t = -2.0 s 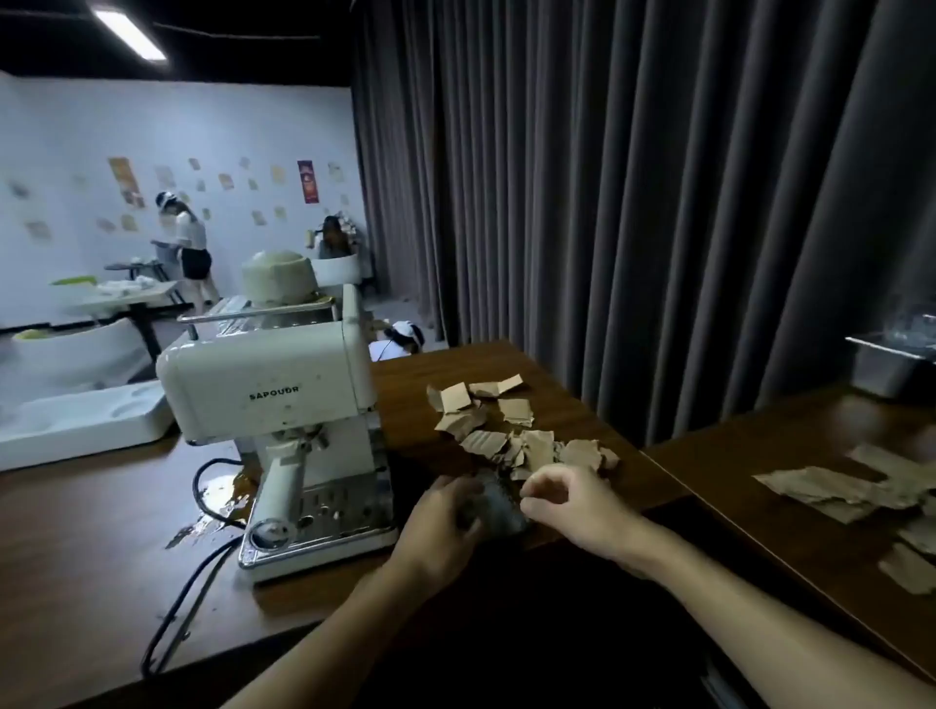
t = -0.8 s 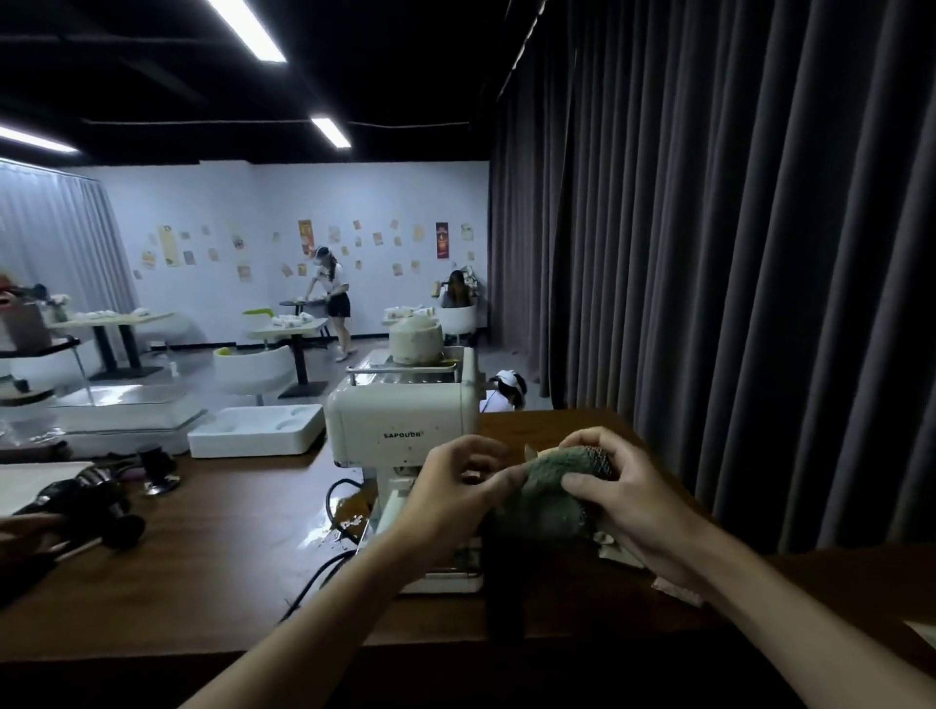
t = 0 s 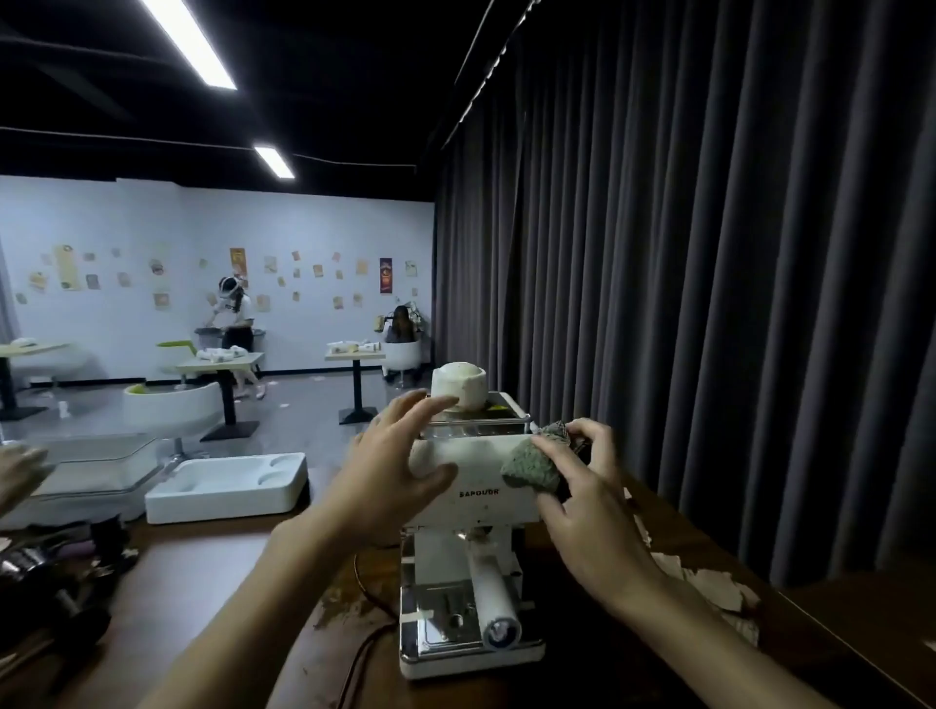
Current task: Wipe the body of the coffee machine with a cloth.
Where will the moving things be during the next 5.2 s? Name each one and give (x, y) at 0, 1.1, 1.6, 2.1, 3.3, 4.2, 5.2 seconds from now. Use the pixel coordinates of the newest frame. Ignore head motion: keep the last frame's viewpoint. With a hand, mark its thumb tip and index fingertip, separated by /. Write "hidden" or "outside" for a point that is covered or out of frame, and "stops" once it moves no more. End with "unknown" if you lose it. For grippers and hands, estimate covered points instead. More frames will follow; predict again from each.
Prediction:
green cloth: (537, 460) (512, 474) (484, 482) (491, 486) (559, 492) (527, 466) (515, 465)
left hand: (459, 466)/(467, 397) (442, 456)/(468, 414) (442, 458)/(465, 418) (442, 460)/(466, 418) (450, 478)/(465, 419) (450, 488)/(466, 421) (445, 476)/(464, 418)
right hand: (541, 490)/(528, 435) (518, 481)/(518, 442) (491, 490)/(486, 457) (502, 499)/(497, 482) (561, 501)/(561, 473) (526, 480)/(526, 438) (506, 491)/(504, 448)

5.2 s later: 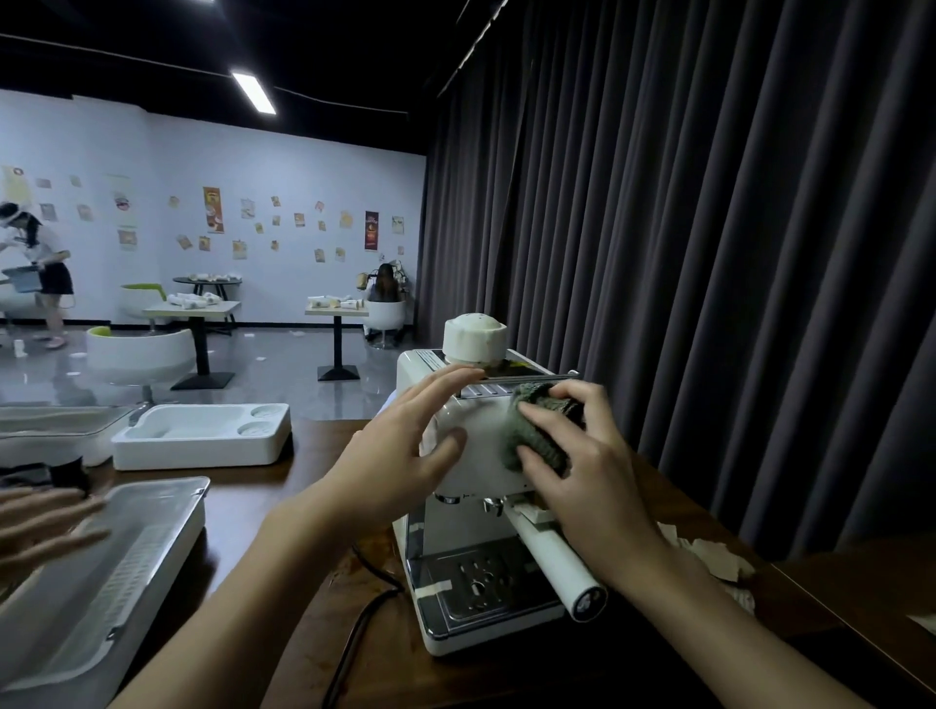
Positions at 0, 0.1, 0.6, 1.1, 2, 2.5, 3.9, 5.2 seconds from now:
green cloth: (537, 424) (587, 423) (544, 433) (506, 458) (599, 442) (536, 428) (531, 462) (605, 451)
left hand: (463, 432)/(485, 369) (464, 430)/(486, 367) (462, 431)/(486, 366) (469, 424)/(485, 365) (476, 448)/(485, 369) (472, 450)/(481, 367) (470, 450)/(486, 369) (543, 428)/(530, 358)
right hand: (525, 451)/(525, 405) (569, 439)/(574, 397) (534, 456)/(533, 409) (494, 477)/(499, 441) (594, 447)/(605, 407) (529, 451)/(530, 404) (525, 481)/(532, 468) (579, 466)/(582, 433)

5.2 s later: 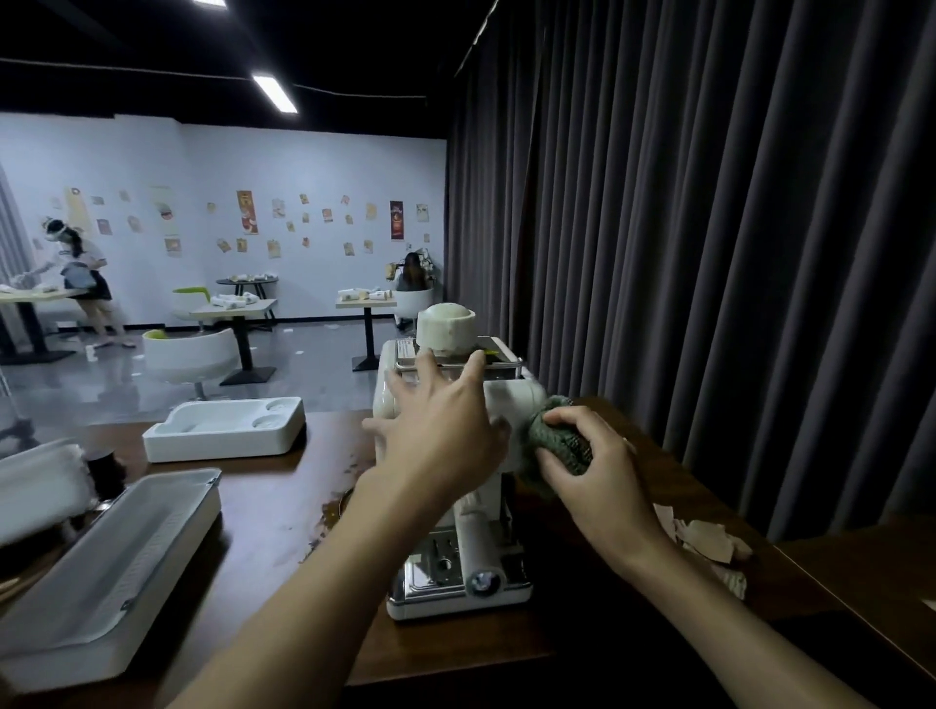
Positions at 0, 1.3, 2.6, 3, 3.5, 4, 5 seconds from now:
green cloth: (559, 437) (504, 422) (439, 394) (505, 389) (542, 387) (512, 398) (450, 423)
white coffee machine: (458, 468) (461, 469) (458, 459) (462, 463) (455, 462) (437, 464) (439, 461)
left hand: (497, 416)/(486, 347) (410, 417)/(414, 373) (391, 390)/(398, 353) (392, 392)/(398, 355) (389, 393)/(397, 352) (387, 397)/(398, 353) (381, 396)/(397, 353)
right hand: (536, 451)/(535, 420) (506, 439)/(500, 389) (424, 425)/(429, 390) (489, 400)/(496, 373) (539, 387)/(538, 363) (506, 389)/(512, 365) (428, 439)/(443, 408)

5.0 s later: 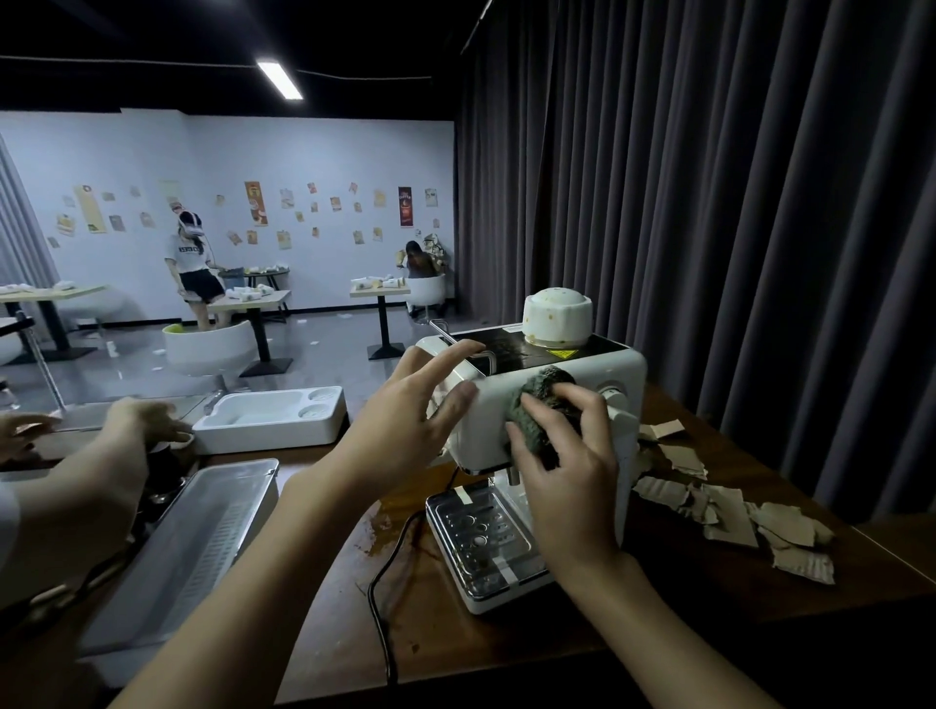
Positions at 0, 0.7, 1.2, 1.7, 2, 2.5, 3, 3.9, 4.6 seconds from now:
green cloth: (541, 409) (516, 432) (580, 439) (631, 441) (645, 406) (640, 398) (651, 400) (628, 424) (627, 450)
left hand: (476, 382)/(481, 337) (497, 393)/(482, 335) (500, 389)/(481, 339) (533, 400)/(509, 367) (522, 404)/(503, 335) (526, 407)/(504, 346) (505, 406)/(490, 351) (505, 406)/(489, 346) (509, 412)/(504, 354)
right hand: (518, 427)/(532, 394) (505, 456)/(503, 425) (580, 456)/(577, 429) (623, 443)/(634, 411) (641, 423)/(639, 384) (637, 406)/(625, 375) (646, 404)/(648, 367) (624, 448)/(622, 416) (617, 454)/(629, 431)

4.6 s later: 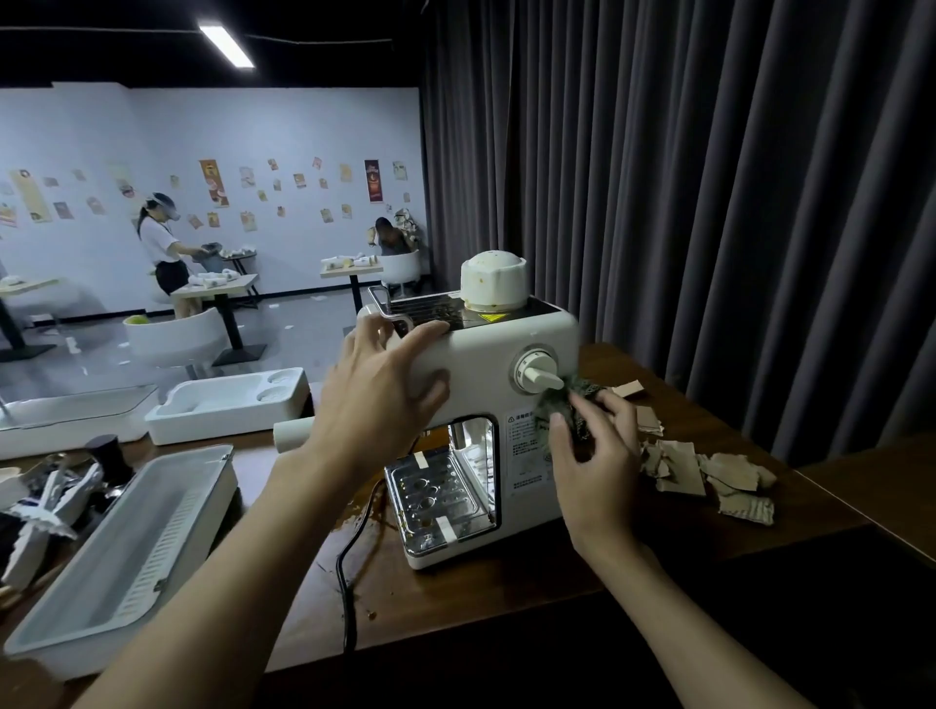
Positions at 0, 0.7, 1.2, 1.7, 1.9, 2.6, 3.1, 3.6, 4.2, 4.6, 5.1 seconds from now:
green cloth: (570, 409) (524, 431) (540, 453) (532, 463) (563, 460) (542, 500) (553, 515) (450, 555) (466, 548) (559, 518) (557, 517)
left hand: (448, 379)/(441, 320) (473, 390)/(440, 335) (467, 394)/(440, 336) (462, 402)/(438, 332) (457, 408)/(438, 332) (454, 412)/(437, 335) (446, 420)/(439, 330) stops
right hand: (560, 415)/(573, 391) (514, 442)/(530, 405) (530, 453)/(548, 423) (517, 472)/(532, 444) (552, 457)/(572, 437) (533, 502)/(544, 484) (551, 513)/(567, 499) (450, 553)/(459, 540) (474, 567)/(472, 548) (556, 519)/(567, 508) (553, 517)/(580, 474)

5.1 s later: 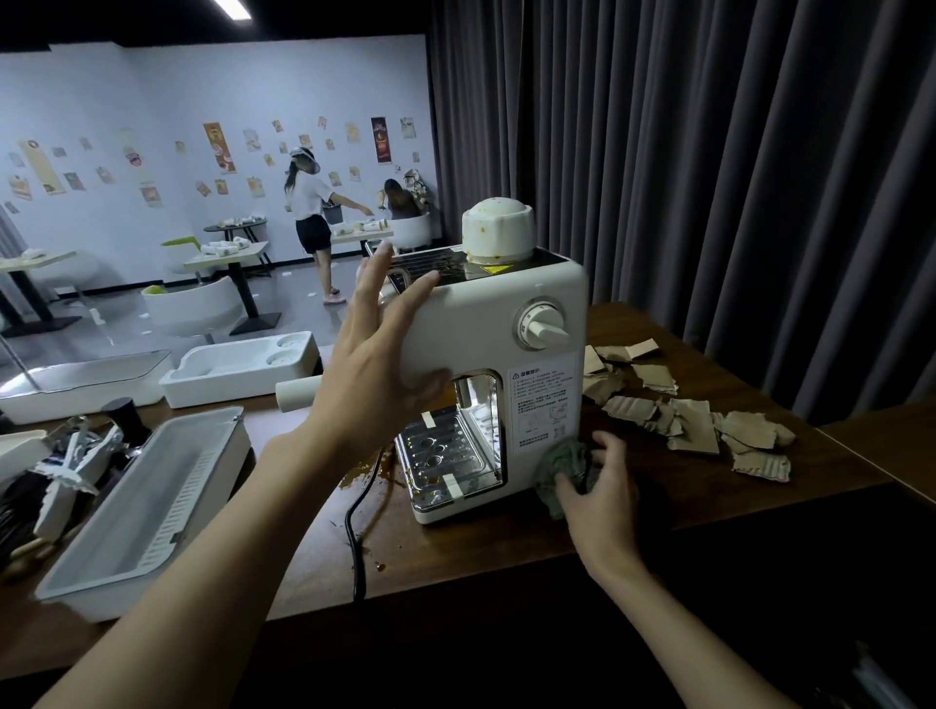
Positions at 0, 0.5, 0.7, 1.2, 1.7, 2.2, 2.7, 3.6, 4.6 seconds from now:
green cloth: (563, 474) (519, 481) (517, 482) (543, 479) (517, 464) (509, 498) (451, 520) (452, 516) (582, 465)
left hand: (449, 380)/(436, 282) (509, 486)/(507, 471) (489, 476)/(485, 474) (526, 496)/(523, 459) (489, 454)/(497, 450) (419, 363)/(420, 290) (430, 352)/(438, 287) stops
right hand: (559, 474)/(588, 432) (530, 472)/(531, 445) (539, 483)/(536, 447) (553, 467)/(537, 435) (540, 455)/(536, 423) (499, 503)/(514, 481) (448, 534)/(449, 499) (453, 518)/(461, 482) (575, 467)/(597, 444)

